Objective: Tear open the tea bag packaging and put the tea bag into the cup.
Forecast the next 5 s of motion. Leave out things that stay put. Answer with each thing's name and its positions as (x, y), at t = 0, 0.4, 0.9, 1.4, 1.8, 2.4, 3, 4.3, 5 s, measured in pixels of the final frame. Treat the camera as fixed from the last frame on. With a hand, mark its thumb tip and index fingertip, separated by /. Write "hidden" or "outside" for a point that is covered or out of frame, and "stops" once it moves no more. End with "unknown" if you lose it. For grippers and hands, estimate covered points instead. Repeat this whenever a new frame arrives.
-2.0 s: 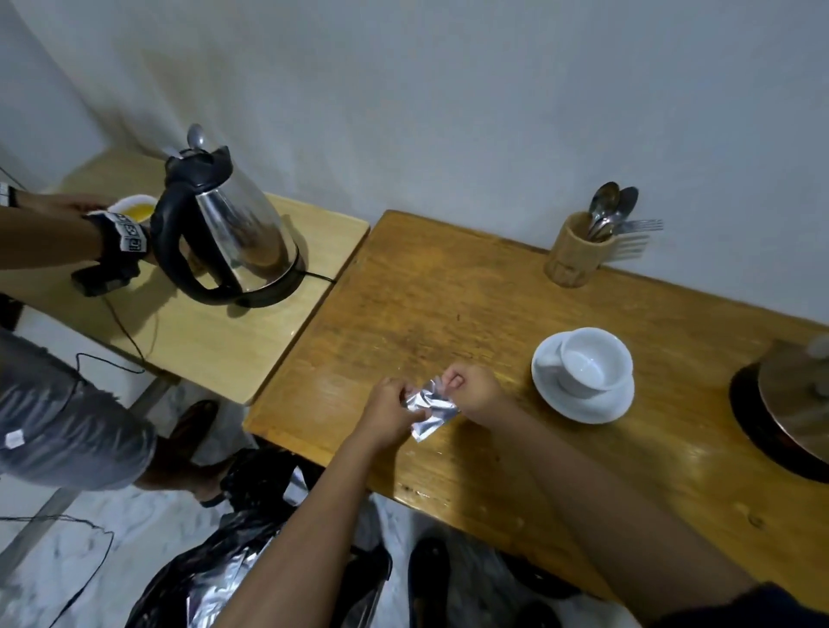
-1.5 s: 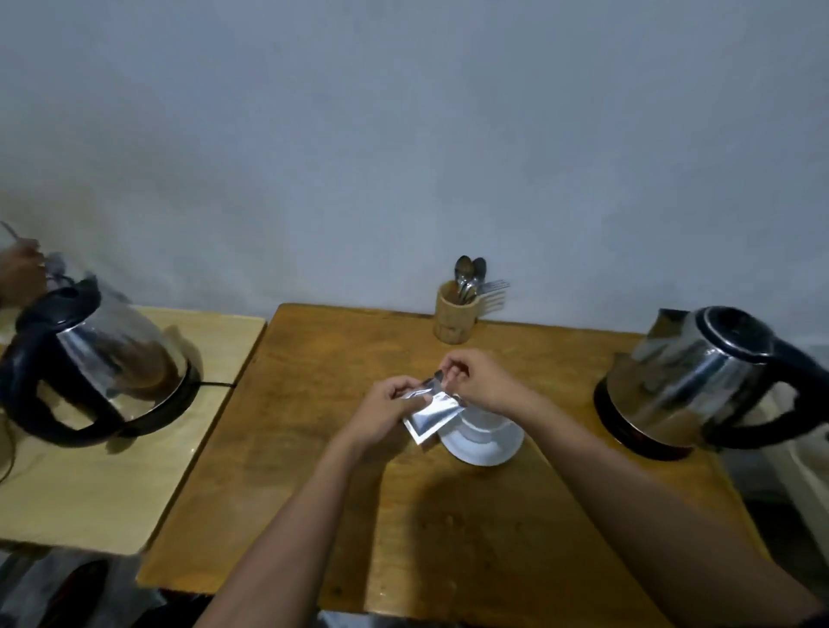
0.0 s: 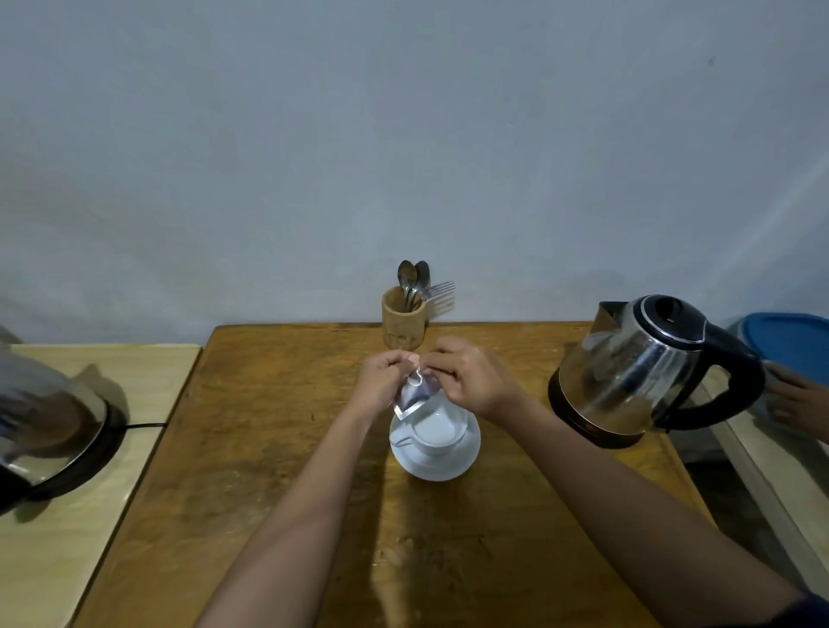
silver foil sachet: (417, 395) (416, 398) (385, 415) (281, 428) (251, 471) (337, 404) (448, 389) (437, 409) (438, 406)
narrow silver foil strip: hidden hidden (417, 384) (397, 405) (338, 502) stops
left hand: (414, 360)/(424, 366) (415, 368)/(423, 372) (393, 388)/(401, 386) (277, 403)/(282, 394) (251, 444)/(254, 439) (326, 392)/(328, 396) (443, 403)/(434, 387) (423, 407)/(425, 405) (425, 401)/(427, 399)
right hand: (435, 369)/(421, 372) (432, 360)/(425, 364) (427, 380)/(424, 384) (403, 386)/(400, 387) (349, 478)/(339, 483) (351, 406)/(349, 421) (463, 390)/(463, 386) (448, 405)/(449, 409) (449, 403)/(449, 413)

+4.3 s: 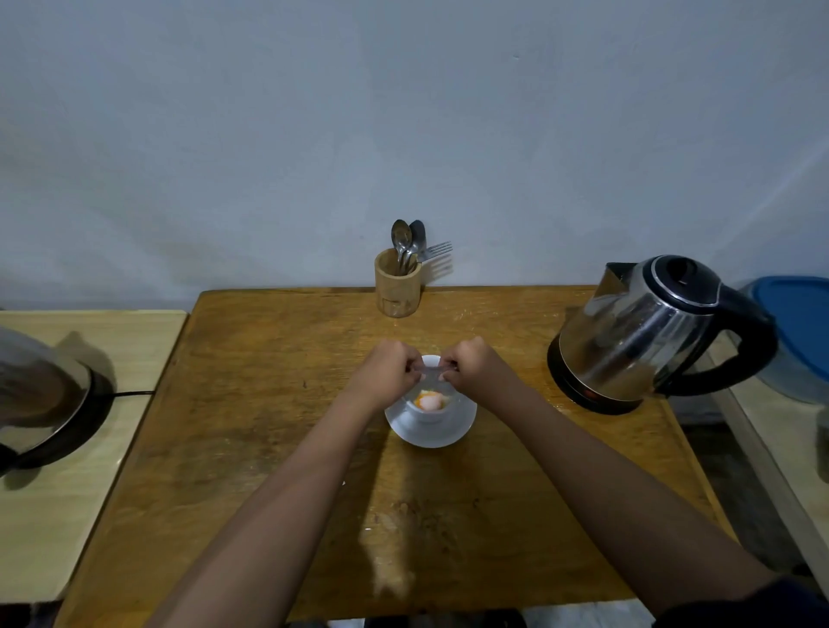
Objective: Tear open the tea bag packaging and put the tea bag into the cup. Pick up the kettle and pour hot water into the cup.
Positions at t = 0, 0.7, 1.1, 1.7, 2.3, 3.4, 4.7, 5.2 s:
silver foil sachet: (431, 377) (432, 373) (433, 376) (419, 360) (308, 444) (316, 478) stops
steel electric kettle with black handle: (644, 334) (644, 334) (644, 334) (644, 334) (644, 334) (644, 334) (633, 332) (630, 315)
left hand: (418, 374)/(420, 372) (420, 368)/(422, 366) (424, 368)/(424, 368) (412, 366)/(411, 366) (291, 444)/(299, 422) (329, 420)/(332, 411) (387, 395)/(395, 399) (389, 390)/(401, 401)
right hand: (444, 372)/(445, 376) (444, 371)/(445, 380) (448, 369)/(452, 380) (421, 347)/(417, 355) (330, 434)/(327, 452) (373, 425)/(371, 437) (788, 317)/(748, 341) (786, 306)/(774, 320)

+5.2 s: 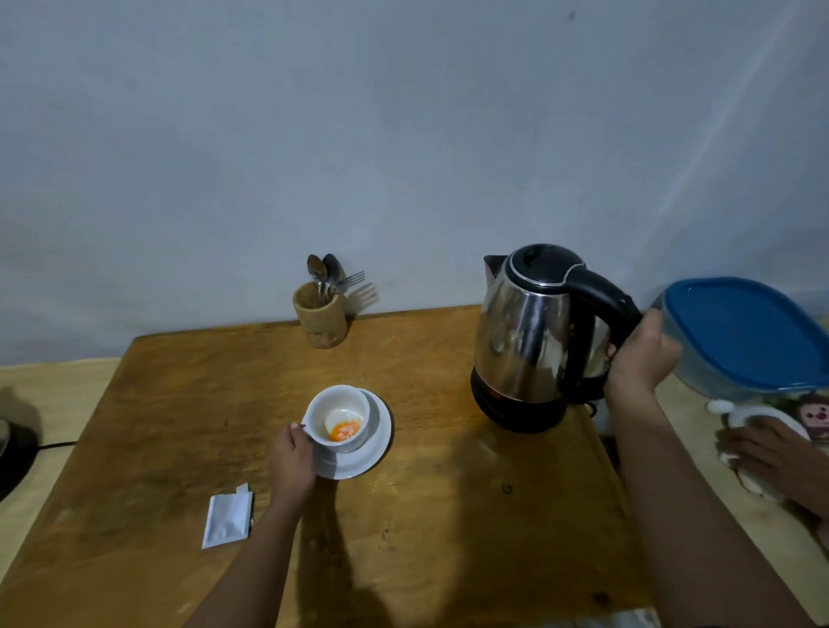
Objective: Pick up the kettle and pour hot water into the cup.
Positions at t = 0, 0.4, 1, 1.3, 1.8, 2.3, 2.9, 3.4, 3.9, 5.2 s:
steel electric kettle with black handle: (531, 330) (490, 331) (431, 385) (433, 398) (428, 397) (426, 393) (431, 392) (433, 391) (437, 388) (430, 383)
right hand: (644, 314)/(629, 329) (589, 269)/(559, 304) (464, 296)/(469, 340) (437, 304)/(451, 344) (405, 305)/(426, 344) (384, 305)/(411, 342) (390, 309)/(418, 344) (385, 305)/(416, 344) (381, 301)/(412, 340) (364, 295)/(397, 332)

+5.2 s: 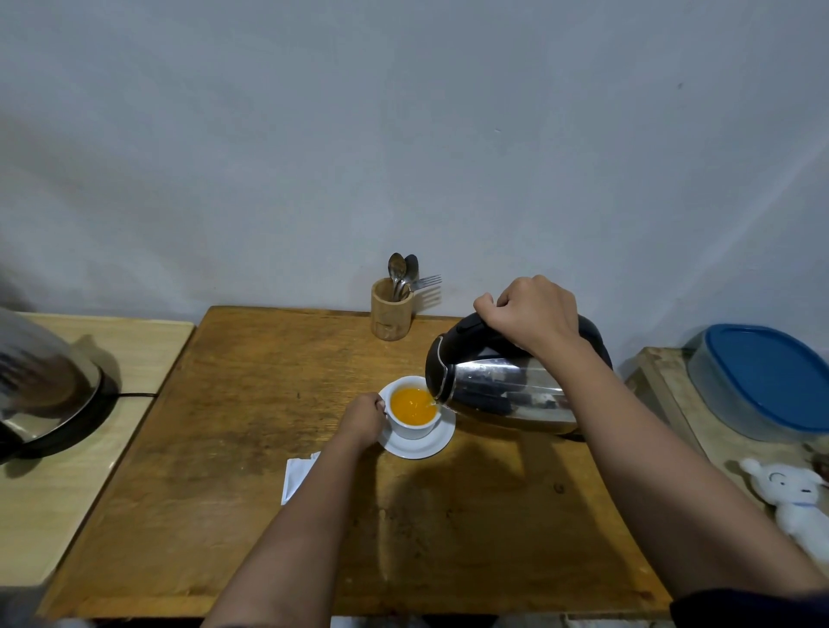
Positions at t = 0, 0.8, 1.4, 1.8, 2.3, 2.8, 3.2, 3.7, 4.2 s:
steel electric kettle with black handle: (513, 379) (512, 408) (592, 364) (620, 354) (617, 352) (611, 352) (612, 357) (612, 359) (603, 355)
right hand: (485, 292)/(516, 326) (547, 320)/(564, 355) (704, 343)/(678, 358) (729, 358)/(706, 373) (718, 363)/(703, 378) (716, 358)/(706, 364) (723, 364)/(708, 378) (723, 358)/(713, 371) (715, 355)/(710, 362)

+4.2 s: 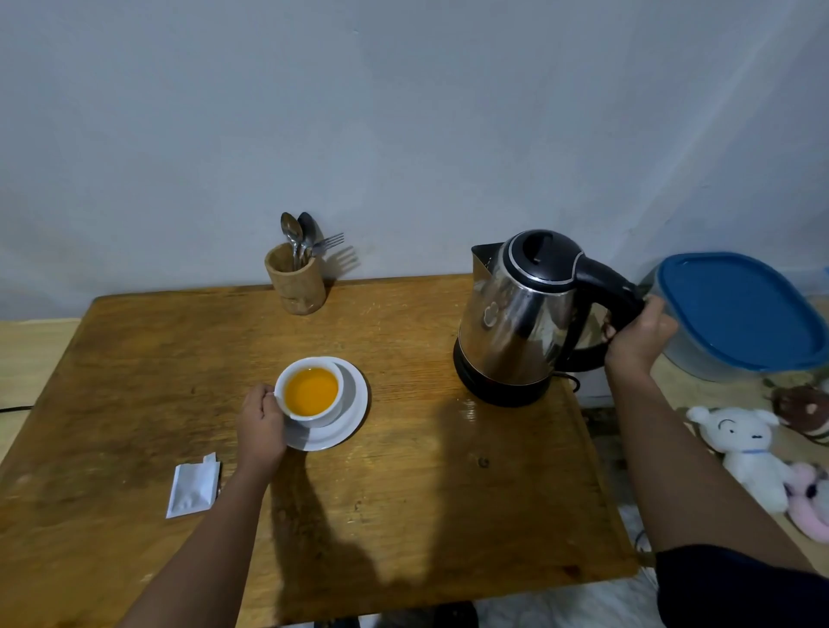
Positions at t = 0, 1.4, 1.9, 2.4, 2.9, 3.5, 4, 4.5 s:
steel electric kettle with black handle: (523, 312) (542, 316) (522, 310) (537, 314) (533, 309) (539, 310) (526, 313) (528, 321)
right hand: (650, 300)/(639, 311) (620, 326)/(631, 328) (597, 309)/(602, 308) (611, 317)/(619, 298) (643, 293)/(623, 306) (660, 310)/(635, 323) (646, 299)/(620, 319) (649, 312)/(627, 324)

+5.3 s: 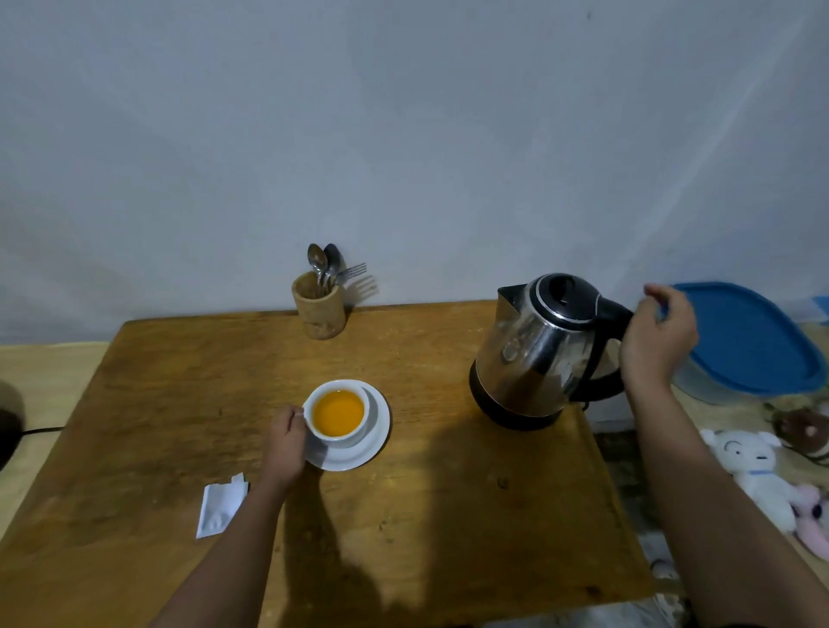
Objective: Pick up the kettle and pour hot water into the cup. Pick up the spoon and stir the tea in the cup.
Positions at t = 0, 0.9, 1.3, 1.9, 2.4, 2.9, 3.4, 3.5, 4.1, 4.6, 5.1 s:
metal spoon: (319, 263) (316, 267) (316, 273) (301, 244) (353, 400) (351, 403) (324, 405) (319, 409) (325, 398) (336, 412) (318, 406)
right hand: (652, 302)/(642, 288) (317, 283)/(314, 289) (319, 283)/(319, 286) (298, 247)/(309, 264) (366, 399)/(373, 404) (361, 378)/(357, 380) (318, 386)/(321, 392) (318, 394)/(325, 401) (321, 381)/(330, 390) (334, 397)/(337, 401) (311, 390)/(320, 395)

